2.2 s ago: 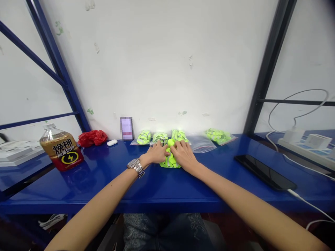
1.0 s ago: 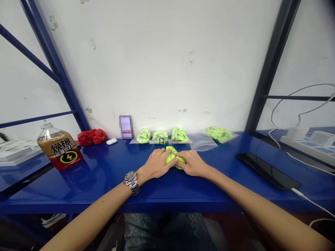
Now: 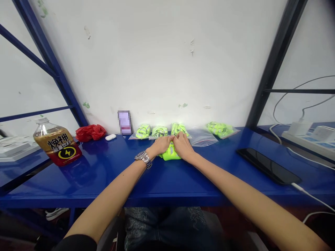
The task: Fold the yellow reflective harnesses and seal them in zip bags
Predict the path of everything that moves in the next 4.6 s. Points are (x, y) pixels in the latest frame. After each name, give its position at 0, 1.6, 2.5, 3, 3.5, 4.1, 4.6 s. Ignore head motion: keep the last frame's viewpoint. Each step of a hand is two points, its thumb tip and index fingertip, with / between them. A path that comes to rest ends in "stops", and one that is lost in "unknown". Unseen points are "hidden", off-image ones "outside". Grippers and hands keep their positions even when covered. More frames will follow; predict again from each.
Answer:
yellow reflective harness: (171, 151) (169, 142) (172, 142) (176, 140) (179, 133) (173, 138) (170, 136)
left hand: (173, 137)/(174, 141) (158, 127)/(165, 130) (160, 125)/(172, 126) (159, 127)/(165, 129) unknown
right hand: (174, 140)/(173, 141) (165, 145)/(167, 138) (172, 134)/(171, 131) (174, 132)/(180, 132) (178, 130)/(188, 134) (177, 135)/(176, 133) (171, 139)/(171, 132)

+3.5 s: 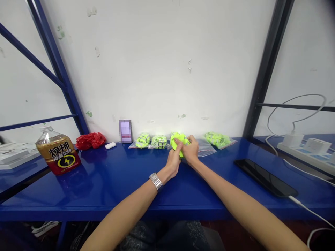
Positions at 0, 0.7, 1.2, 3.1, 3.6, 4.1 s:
yellow reflective harness: (178, 144) (173, 148) (169, 146) (177, 152) (175, 154) (175, 152)
right hand: (177, 140)/(187, 145) (176, 146)/(175, 143) (170, 149)/(170, 142) (180, 141)/(174, 142) (172, 154)/(170, 144) (171, 157)/(173, 143)

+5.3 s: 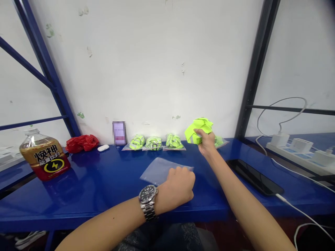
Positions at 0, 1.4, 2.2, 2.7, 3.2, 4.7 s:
yellow reflective harness: (198, 130) (177, 140) (170, 143) (167, 143) (170, 148) (168, 147)
clear zip bag: (162, 172) (147, 157) (146, 156) (147, 154) (145, 157) (140, 154)
left hand: (192, 182)/(191, 184) (176, 157)/(164, 133) (172, 156)/(157, 131) (170, 156)/(155, 131) (169, 161)/(161, 134) (170, 163)/(162, 135)
right hand: (195, 129)/(201, 125) (173, 141)/(178, 134) (172, 148)/(171, 138) (170, 153)/(168, 146) (169, 160)/(173, 138) (168, 150)/(176, 147)

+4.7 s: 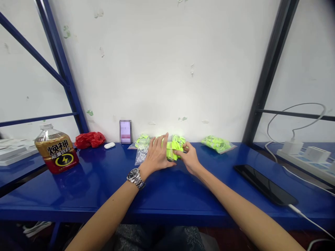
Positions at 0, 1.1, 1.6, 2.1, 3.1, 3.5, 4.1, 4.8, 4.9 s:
yellow reflective harness: (175, 149) (170, 167) (172, 169) (174, 171) (177, 165) (175, 166) (172, 165) (165, 161) (166, 160)
clear zip bag: (148, 153) (144, 169) (147, 171) (151, 173) (156, 162) (157, 161) (167, 165) (171, 165) (171, 165)
left hand: (176, 164)/(170, 136) (162, 167)/(163, 152) unknown
right hand: (175, 152)/(183, 149) (167, 168)/(167, 166) unknown

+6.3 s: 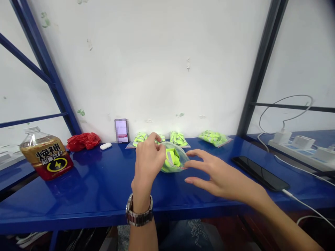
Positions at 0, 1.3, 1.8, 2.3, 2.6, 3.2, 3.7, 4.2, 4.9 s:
yellow reflective harness: (171, 158) (178, 180) (174, 154) (178, 154) (177, 155) (186, 159) (182, 161) (174, 161) (175, 162)
clear zip bag: (173, 158) (178, 177) (175, 152) (178, 150) (178, 151) (187, 157) (182, 158) (175, 159) (175, 160)
left hand: (161, 146)/(164, 144) (166, 161)/(164, 162) (158, 137)/(163, 136) (163, 138)/(165, 130) (165, 138)/(167, 133) (155, 142)/(155, 135) (165, 146)/(168, 148) (156, 143)/(160, 145) (164, 145)/(164, 147)
right hand: (190, 175)/(185, 168) (201, 163)/(200, 163) (192, 139)/(189, 138) (194, 139)/(188, 135) (193, 139)/(189, 137) (200, 142)/(197, 144) (200, 142)/(198, 144) (194, 142)/(192, 145) (192, 144)/(191, 147)

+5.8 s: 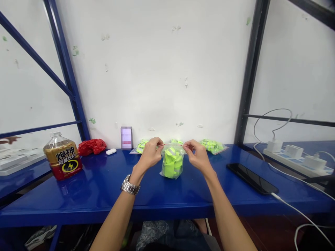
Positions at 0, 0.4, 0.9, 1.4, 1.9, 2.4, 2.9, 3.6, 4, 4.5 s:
left hand: (161, 148)/(164, 146) (178, 148)/(177, 149) (176, 148)/(176, 151) (174, 150)/(176, 151) (167, 149)/(172, 150) (168, 149)/(171, 151) (167, 150)/(171, 152) (166, 151)/(172, 152) stops
right hand: (185, 148)/(184, 149) (182, 147)/(180, 149) (182, 149)/(181, 150) (186, 151)/(182, 153) (184, 150)/(181, 151) (180, 149)/(179, 150) stops

